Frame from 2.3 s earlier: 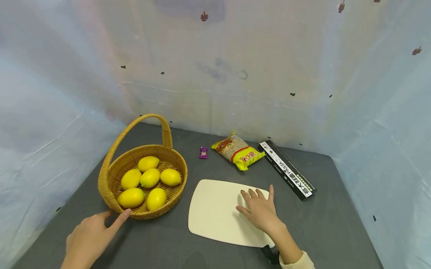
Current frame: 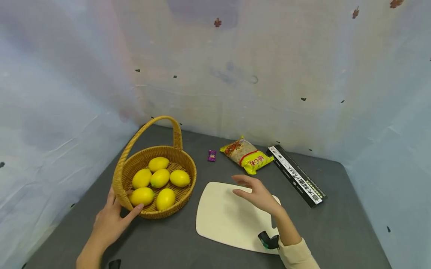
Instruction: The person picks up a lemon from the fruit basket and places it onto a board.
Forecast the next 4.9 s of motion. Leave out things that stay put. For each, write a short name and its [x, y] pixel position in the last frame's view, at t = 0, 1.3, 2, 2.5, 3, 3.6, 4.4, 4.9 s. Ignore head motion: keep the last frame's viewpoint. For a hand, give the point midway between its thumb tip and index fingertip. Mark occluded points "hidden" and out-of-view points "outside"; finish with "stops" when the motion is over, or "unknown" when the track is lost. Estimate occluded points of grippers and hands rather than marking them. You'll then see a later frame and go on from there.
right hand: [230, 185] [193, 170] [175, 168] [168, 169] [167, 174] [165, 177] [171, 184] [166, 177]

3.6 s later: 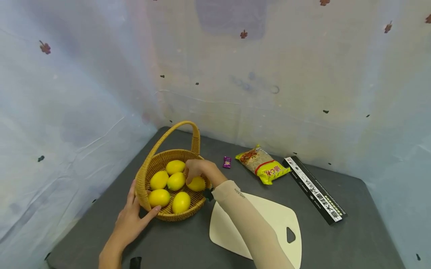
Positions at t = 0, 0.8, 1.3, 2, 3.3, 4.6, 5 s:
yellow lemon: [197, 184] [198, 184] [195, 180] [238, 181] [292, 215] stops
right hand: [182, 180] [187, 187] [183, 180] [228, 179] [280, 210] [280, 201] [274, 190]

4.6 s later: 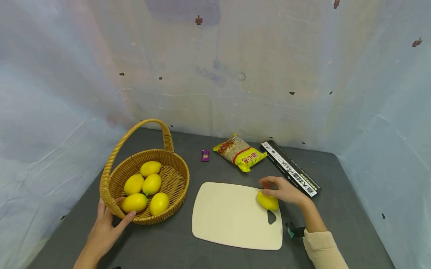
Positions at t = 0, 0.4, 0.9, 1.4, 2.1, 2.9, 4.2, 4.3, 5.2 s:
right hand: [258, 187] [251, 177] [228, 175] [191, 173] [153, 169] [134, 179] [146, 194] stops

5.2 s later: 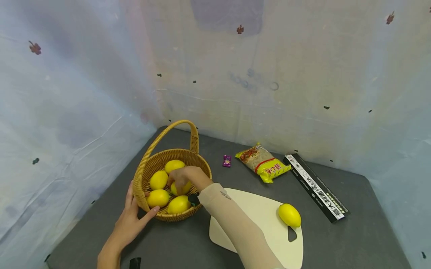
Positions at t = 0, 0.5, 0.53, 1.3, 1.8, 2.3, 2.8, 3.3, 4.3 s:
yellow lemon: [181, 187] [176, 179] [176, 179] [199, 170] [234, 181] [255, 197] [263, 207] [267, 211] [267, 209]
right hand: [170, 191] [164, 181] [164, 180] [190, 170] [224, 180] [245, 194] [252, 204] [256, 207] [258, 205]

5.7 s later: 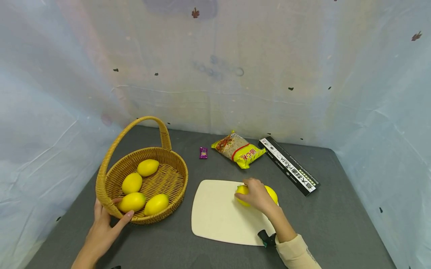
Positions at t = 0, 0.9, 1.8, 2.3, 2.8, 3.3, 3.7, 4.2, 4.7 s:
right hand: [236, 192] [233, 179] [184, 175] [158, 180] [141, 195] [135, 209] [134, 214] [138, 217] [144, 216]

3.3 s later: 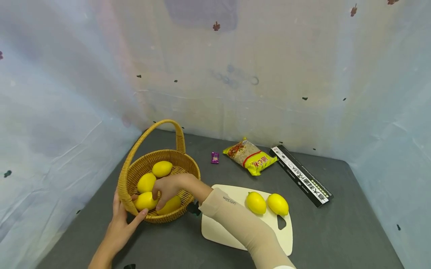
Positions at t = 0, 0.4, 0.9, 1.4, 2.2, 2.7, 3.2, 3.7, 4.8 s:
yellow lemon: [169, 205] [169, 205] [170, 205] [170, 206] [169, 205] [171, 200] [174, 197] [185, 197] [224, 197]
right hand: [150, 207] [148, 212] [152, 215] [157, 215] [156, 211] [158, 203] [164, 198] [174, 197] [214, 195]

